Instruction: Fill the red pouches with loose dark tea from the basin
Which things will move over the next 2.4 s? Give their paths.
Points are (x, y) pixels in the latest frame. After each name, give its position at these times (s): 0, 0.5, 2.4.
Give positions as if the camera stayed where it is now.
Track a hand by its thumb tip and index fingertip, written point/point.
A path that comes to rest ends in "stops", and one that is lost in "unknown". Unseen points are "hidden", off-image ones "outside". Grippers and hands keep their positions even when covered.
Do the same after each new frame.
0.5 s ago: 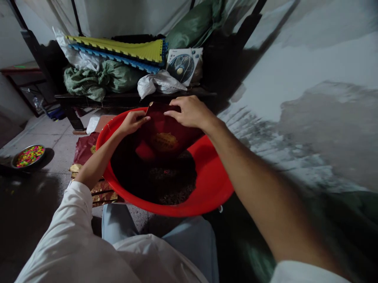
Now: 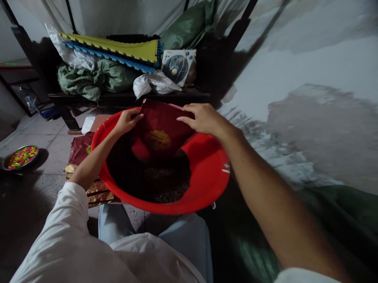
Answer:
dark red pouch with gold emblem: (159, 133) (156, 132) outside
left hand: (147, 115)/(141, 120) (139, 106)/(132, 113) outside

